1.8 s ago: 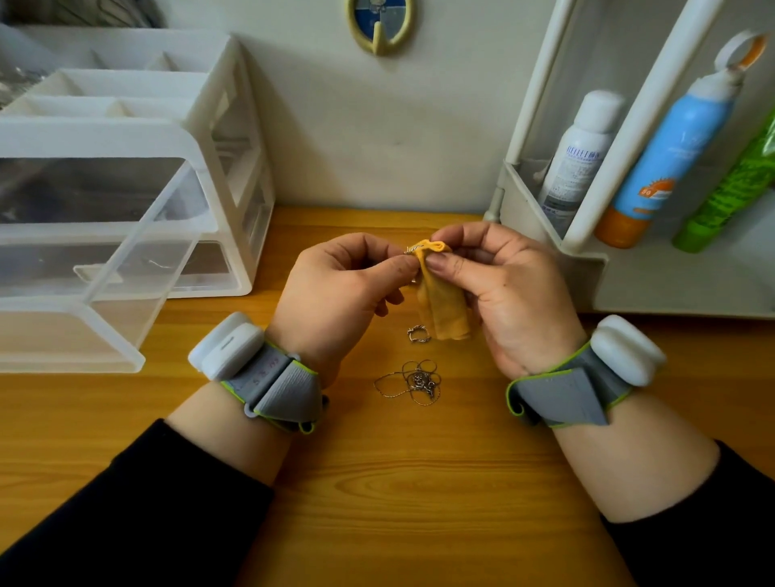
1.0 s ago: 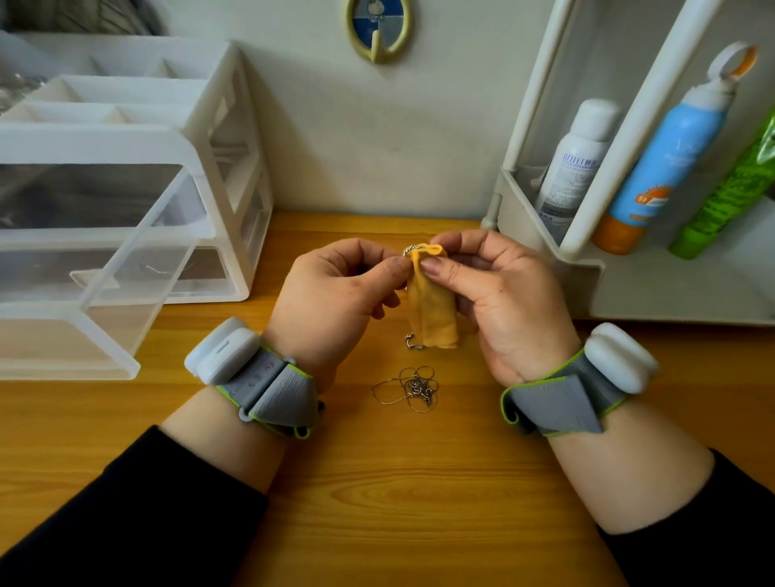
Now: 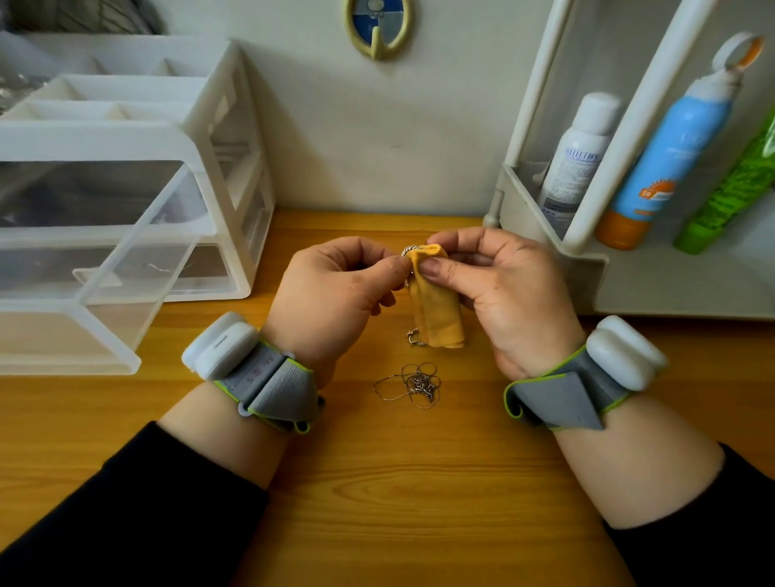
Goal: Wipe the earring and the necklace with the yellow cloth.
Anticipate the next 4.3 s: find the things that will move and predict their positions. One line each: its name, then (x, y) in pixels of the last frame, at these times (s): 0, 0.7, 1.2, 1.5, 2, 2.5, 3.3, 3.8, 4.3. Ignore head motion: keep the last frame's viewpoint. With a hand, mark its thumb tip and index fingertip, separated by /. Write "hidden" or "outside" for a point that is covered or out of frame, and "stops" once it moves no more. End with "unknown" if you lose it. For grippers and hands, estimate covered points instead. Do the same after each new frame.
yellow cloth: (436, 299) (457, 279) (458, 279) (457, 280) (461, 277) (461, 274) (463, 262) (448, 247) (446, 264)
small silver hoop earring: (409, 255) (381, 308) (377, 324) stops
silver bangle with coiled clasp: hidden (415, 274) (415, 274) (415, 274) (415, 274) (414, 272) (406, 246) (425, 260) (414, 264)
left hand: (408, 258)/(408, 270) (378, 293)/(367, 302) (377, 310)/(359, 314) (376, 312)/(351, 316) (389, 281)/(386, 278) (409, 271)/(413, 266) (396, 224)/(401, 228) (421, 231)/(435, 249) (413, 228)/(426, 252)
right hand: (417, 264)/(426, 240) (442, 244)/(453, 221) (441, 244)/(453, 221) (444, 243)/(453, 222) (447, 242)/(457, 220) (449, 240)/(459, 221) (456, 233)/(461, 214) (452, 238)/(446, 216) (460, 230)/(440, 217)

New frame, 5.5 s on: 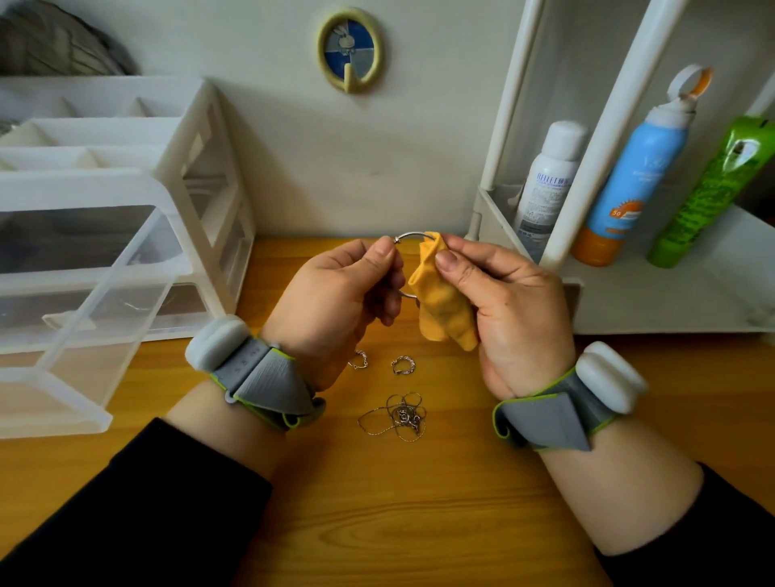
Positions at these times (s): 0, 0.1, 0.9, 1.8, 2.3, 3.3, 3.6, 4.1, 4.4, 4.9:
yellow cloth: (442, 297) (441, 299) (437, 294) (435, 295) (442, 284) (435, 294) (442, 288) (460, 274) stops
silver bangle with coiled clasp: (418, 264) (416, 275) (409, 268) (401, 271) (415, 250) (410, 245) (391, 234) (402, 277) (405, 295) (404, 299)
left hand: (388, 243)/(408, 272) (393, 247)/(410, 269) (389, 243)/(410, 259) (390, 238)/(406, 264) (384, 234)/(397, 250) (385, 244)/(401, 253) (367, 239)/(384, 242) (398, 284)/(402, 279) (400, 296)/(405, 288) (402, 305)/(407, 292)
right hand: (436, 255)/(440, 235) (433, 260)/(436, 238) (433, 262)/(435, 236) (427, 264)/(431, 235) (438, 252)/(444, 226) (434, 258)/(432, 242) (447, 251)/(440, 242) (476, 233)/(463, 221) stops

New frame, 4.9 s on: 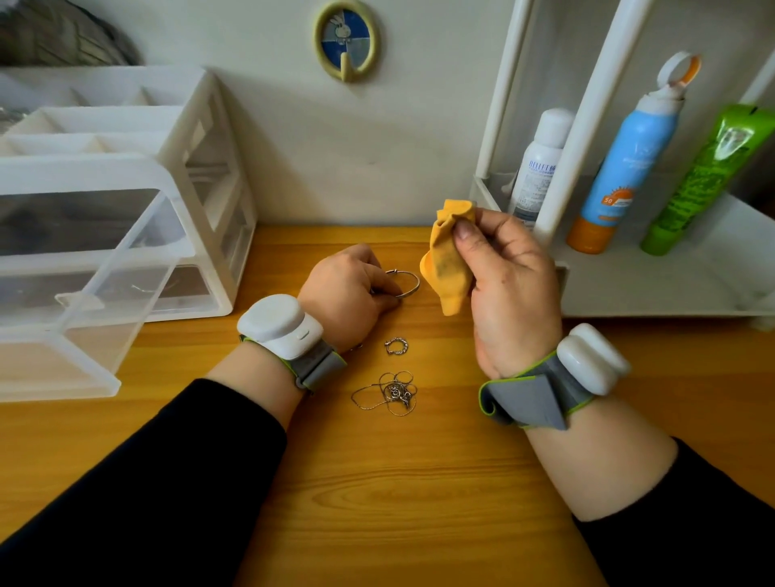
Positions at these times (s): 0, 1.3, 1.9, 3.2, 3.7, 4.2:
yellow cloth: (447, 259) (446, 260) (439, 262) (410, 257) (410, 282) (418, 274)
thin silver bangle: hidden (341, 284) (344, 284) (388, 288) (395, 287) (405, 273)
left hand: (397, 289)/(402, 278) (348, 276)/(347, 267) (342, 283)/(340, 282) (377, 250)/(387, 269) (381, 252)/(387, 272) (381, 250)/(397, 266)
right hand: (460, 221)/(450, 206) (460, 222)/(444, 210) (452, 225)/(436, 212) (410, 249)/(389, 236) (409, 253)/(394, 246) (418, 250)/(412, 235)

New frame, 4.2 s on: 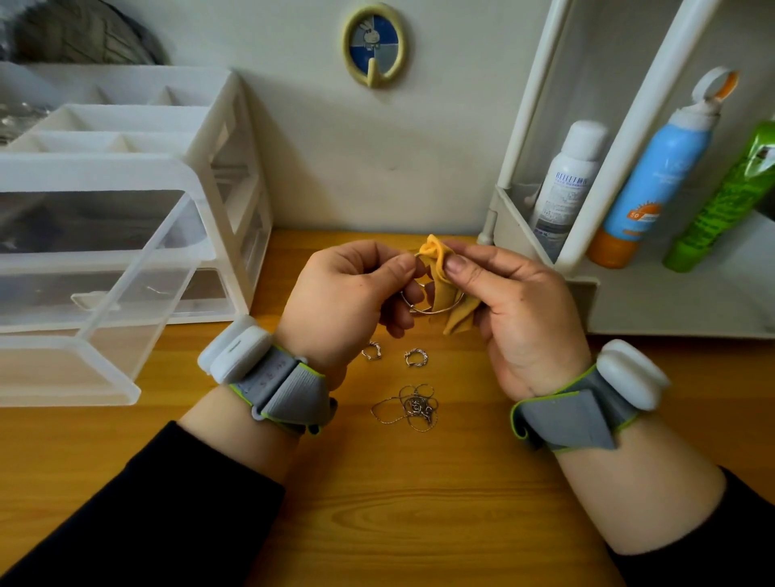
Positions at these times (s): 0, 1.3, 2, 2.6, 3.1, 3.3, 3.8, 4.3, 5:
thin silver bangle: (431, 283) (435, 266) (429, 263) (417, 259) (421, 262) (413, 253) (418, 254) (419, 263) (418, 261)
left hand: (407, 259)/(423, 276) (412, 254)/(421, 271) (399, 247)/(416, 265) (388, 241)/(411, 261) (389, 244)/(414, 262) (381, 244)/(406, 258) (388, 236)/(411, 261) (392, 238)/(415, 259) (389, 235)/(407, 264)
right hand: (445, 260)/(438, 244) (453, 255)/(462, 239) (446, 262)/(451, 243) (442, 271)/(440, 248) (449, 259)/(459, 242) (441, 265)/(440, 246) (442, 263)/(453, 244) (439, 266)/(451, 245) (434, 269)/(442, 247)

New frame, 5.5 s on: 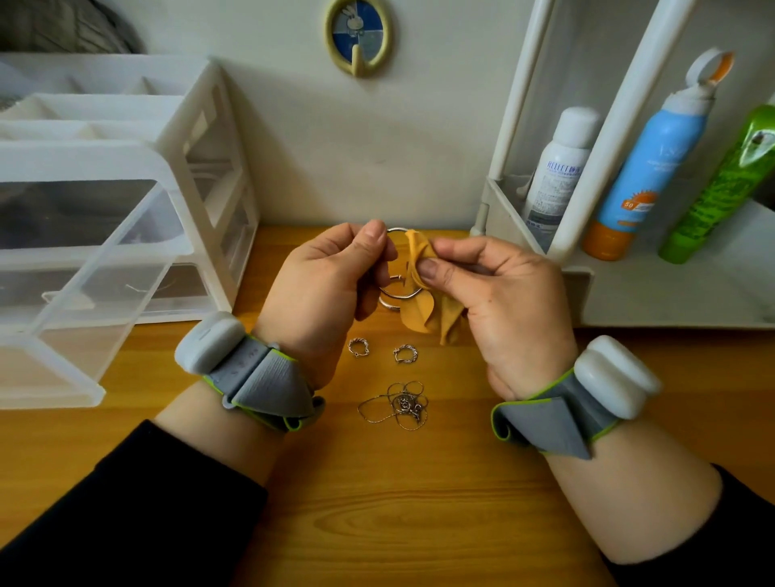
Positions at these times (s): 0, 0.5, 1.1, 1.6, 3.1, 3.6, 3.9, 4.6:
yellow cloth: (427, 289) (426, 285) (432, 286) (431, 290) (440, 298) (504, 359) (493, 374) (473, 435)
thin silver bangle: (403, 263) (399, 244) (357, 246) hidden (338, 297) stops
thin silver chain necklace: (402, 404) (402, 404) (402, 404) (402, 404) (402, 404) (417, 409) (410, 397) (407, 377)
left hand: (378, 223)/(395, 258) (371, 223)/(388, 250) (345, 227)/(358, 248) (360, 270)/(358, 280) (397, 367)/(394, 360) (419, 396)/(417, 378) (408, 370)/(404, 369) (396, 319)/(407, 326)
right hand: (416, 265)/(426, 239) (420, 262)/(429, 237) (427, 255)/(436, 234) (427, 261)/(435, 239) (430, 270)/(434, 244) (478, 327)/(481, 298) (469, 350)/(464, 332) (435, 359)/(424, 320)

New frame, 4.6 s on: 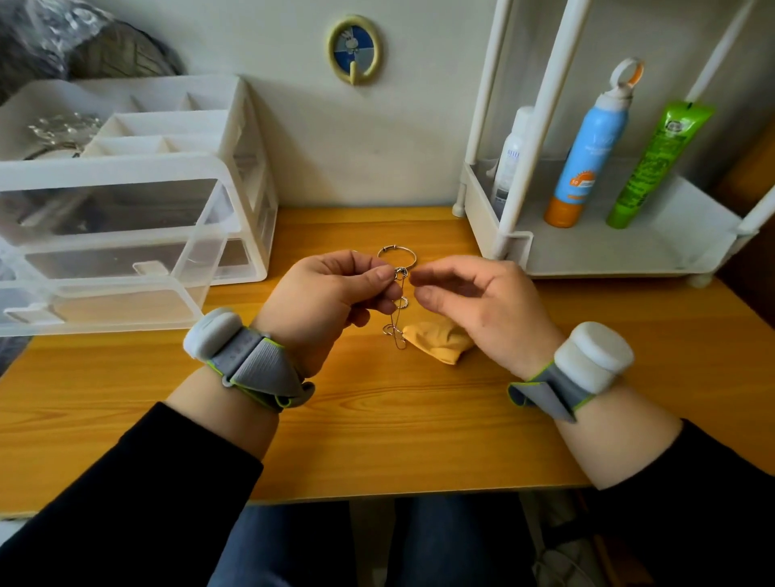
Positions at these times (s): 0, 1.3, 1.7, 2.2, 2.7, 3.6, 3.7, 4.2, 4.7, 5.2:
thin silver chain necklace: (397, 307) (371, 322) (380, 302) (389, 290) (374, 265) (399, 284) (394, 289) (388, 287) (386, 307) (369, 320)
left hand: (389, 270)/(397, 275) (347, 254)/(356, 259) (361, 274)/(372, 286) (331, 273)/(333, 294) (314, 284)/(314, 304) (332, 299)/(335, 314) (339, 302)/(341, 314) (379, 270)/(391, 252) (375, 267)/(396, 277) (373, 267)/(378, 274)
right hand: (416, 296)/(409, 271) (395, 306)/(376, 292) (410, 231)/(392, 218) (430, 193)/(419, 179) (433, 202)/(425, 191) (423, 206)/(412, 195) (411, 215)/(398, 206) (382, 242)/(368, 239) (409, 264)/(381, 238) (427, 284)/(407, 267)

